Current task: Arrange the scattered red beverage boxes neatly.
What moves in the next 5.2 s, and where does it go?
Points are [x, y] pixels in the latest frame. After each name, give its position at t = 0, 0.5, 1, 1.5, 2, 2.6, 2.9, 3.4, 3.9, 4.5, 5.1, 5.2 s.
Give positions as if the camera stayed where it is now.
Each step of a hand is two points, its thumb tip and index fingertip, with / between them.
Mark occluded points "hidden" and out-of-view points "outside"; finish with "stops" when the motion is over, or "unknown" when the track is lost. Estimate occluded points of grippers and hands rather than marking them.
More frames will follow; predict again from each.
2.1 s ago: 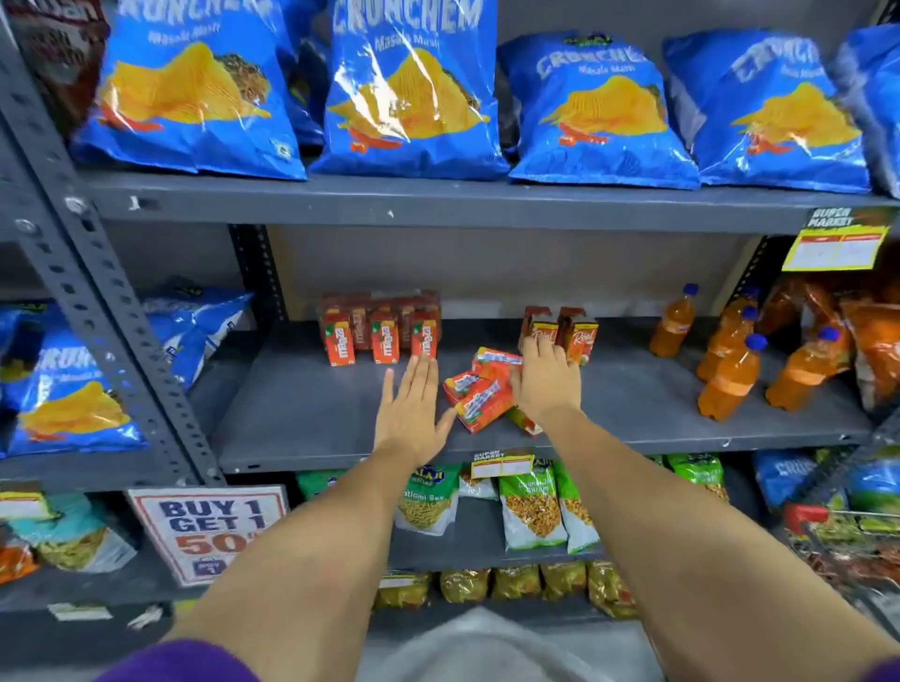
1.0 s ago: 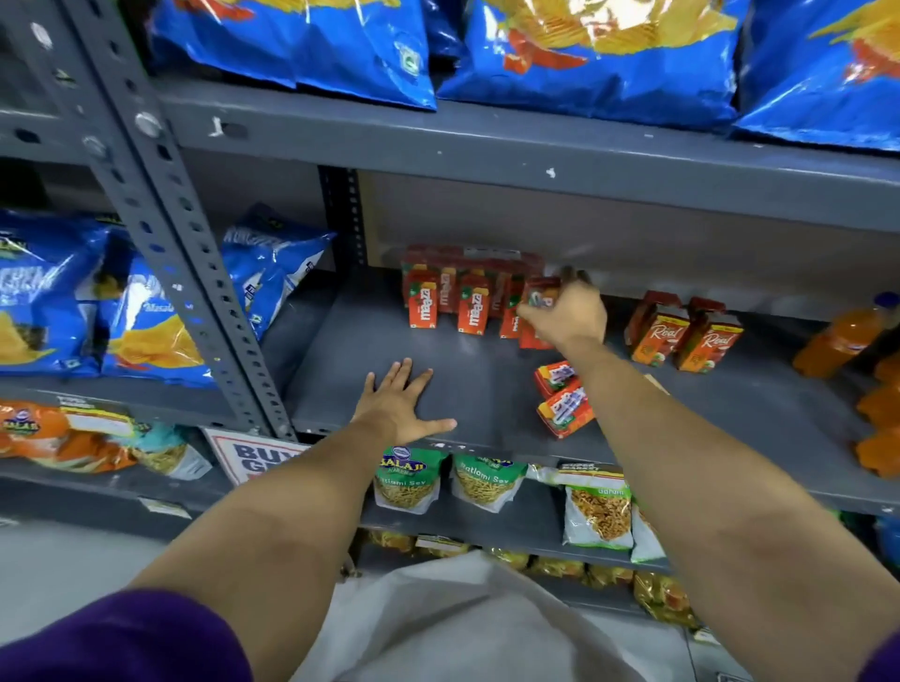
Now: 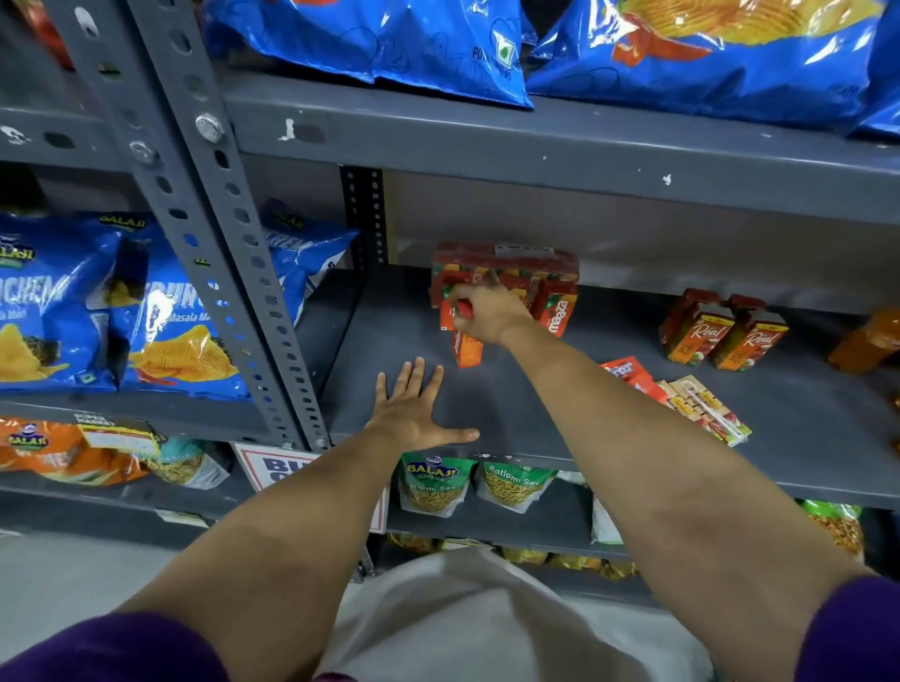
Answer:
red Maaza juice box: [652, 391] [652, 391] [620, 412] [559, 360] [522, 348] [515, 340] stops
red Maaza juice box: [626, 371] [626, 371] [626, 371] [626, 371] [626, 371] [626, 371] [626, 371] [598, 354] [574, 344] stops
left hand: [475, 435]/[438, 364] [468, 435]/[437, 367] [544, 442]/[534, 388] [530, 443]/[508, 385] [525, 450]/[501, 383] [525, 449]/[501, 382] [524, 445]/[505, 383] [570, 460]/[547, 390] [569, 459]/[547, 389] [568, 459]/[547, 389] [619, 470]/[594, 402] [642, 474]/[611, 405]
right hand: [459, 320]/[459, 300] [483, 324]/[469, 288] [626, 429]/[601, 386] [553, 356]/[572, 345] [502, 317]/[528, 324] [534, 333]/[500, 304] [588, 357]/[573, 318] [586, 366]/[589, 330] [548, 333]/[569, 311] [583, 335]/[559, 302] [684, 351]/[667, 331] [704, 373]/[695, 356]

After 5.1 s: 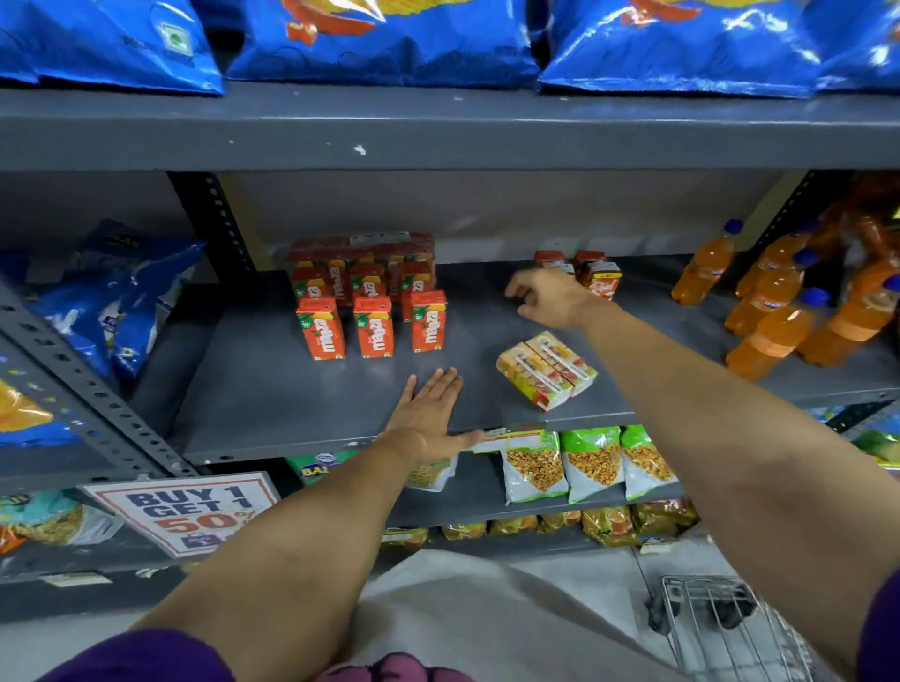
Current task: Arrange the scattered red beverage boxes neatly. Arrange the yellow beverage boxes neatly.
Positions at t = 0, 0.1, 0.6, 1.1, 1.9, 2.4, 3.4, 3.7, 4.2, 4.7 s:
yellow-orange Real juice box: [562, 361] [562, 361] [576, 363] [604, 355] [650, 322] [650, 327] [662, 330] stops
yellow-orange Real juice box: [533, 377] [533, 377] [533, 377] [533, 377] [533, 377] [533, 377] [531, 376] [538, 353] [563, 325] [567, 327]
left hand: [482, 431]/[459, 372] [503, 430]/[475, 372] [536, 415]/[490, 367] [540, 410]/[491, 364] [540, 410]/[491, 363] [540, 411]/[491, 362] stops
right hand: [525, 310]/[512, 294] [549, 327]/[542, 313] [580, 375]/[597, 358] [621, 366]/[609, 343] [640, 306]/[625, 277] [634, 308]/[654, 311] [524, 384]/[559, 383] [555, 366]/[556, 341] [592, 311]/[563, 307] [590, 314]/[558, 309]

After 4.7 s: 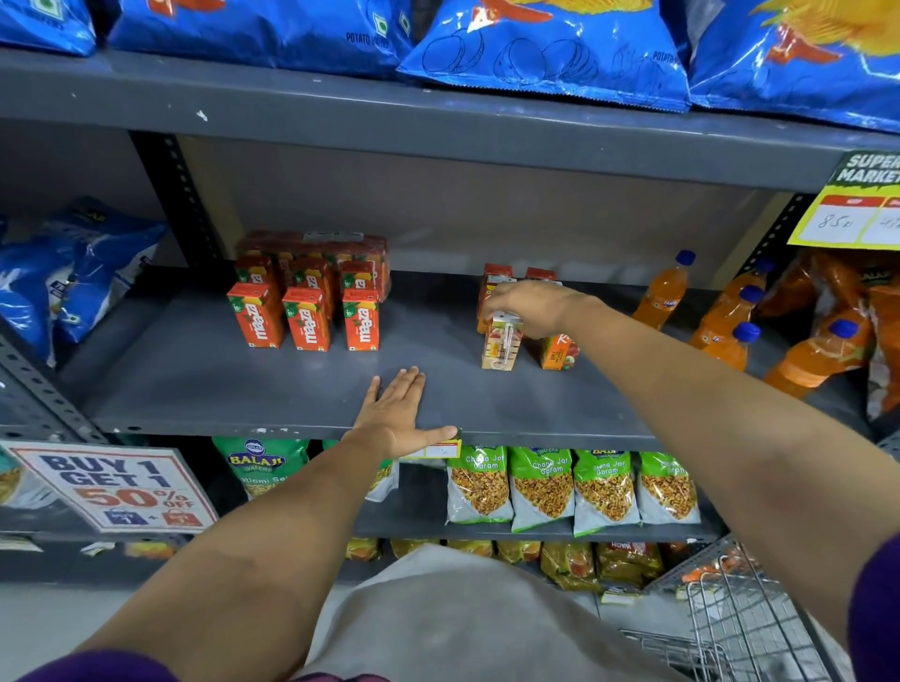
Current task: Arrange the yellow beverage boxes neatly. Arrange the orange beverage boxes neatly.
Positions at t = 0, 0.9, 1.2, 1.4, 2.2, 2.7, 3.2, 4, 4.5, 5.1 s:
yellow-orange Real juice box: [560, 347] [560, 347] [560, 347] [560, 347] [550, 341] [555, 370] [564, 394] stops
yellow-orange Real juice box: [502, 340] [506, 340] [506, 339] [506, 336] [509, 341] [514, 367] [521, 393] stops
left hand: [453, 426]/[421, 370] [452, 425]/[422, 369] [458, 399]/[429, 362] [494, 381]/[469, 339] [502, 354]/[495, 337] [504, 383]/[499, 375] [510, 412]/[505, 400] [473, 407]/[460, 379] [343, 356]/[337, 336] [265, 355]/[230, 316]
right hand: [519, 328]/[489, 320] [496, 315]/[524, 306] [497, 304]/[526, 301] [573, 296]/[573, 290] [537, 360]/[545, 338] [547, 399]/[548, 383] [551, 424]/[552, 396] [607, 391]/[596, 348] [454, 340]/[452, 308] [354, 347]/[388, 317]

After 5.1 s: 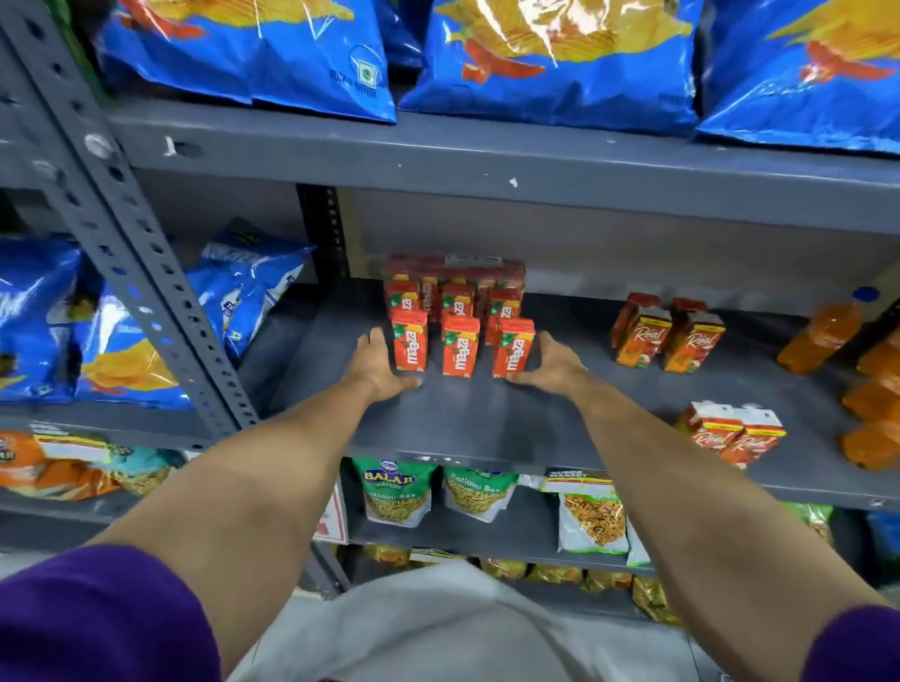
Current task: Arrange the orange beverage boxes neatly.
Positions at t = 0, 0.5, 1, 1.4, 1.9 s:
red Maaza juice box: [409, 340] [425, 345] [425, 368] [424, 400] [424, 407]
red Maaza juice box: [460, 346] [459, 347] [461, 370] [464, 403] [464, 411]
red Maaza juice box: [513, 349] [493, 348] [497, 371] [502, 404] [505, 412]
left hand: [421, 382]/[383, 340] [438, 369]/[422, 348] [440, 396]/[425, 375] [446, 434]/[432, 407] [457, 439]/[434, 412]
right hand: [507, 377]/[533, 346] [492, 366]/[500, 352] [490, 399]/[491, 382] [488, 438]/[494, 404] [491, 449]/[498, 406]

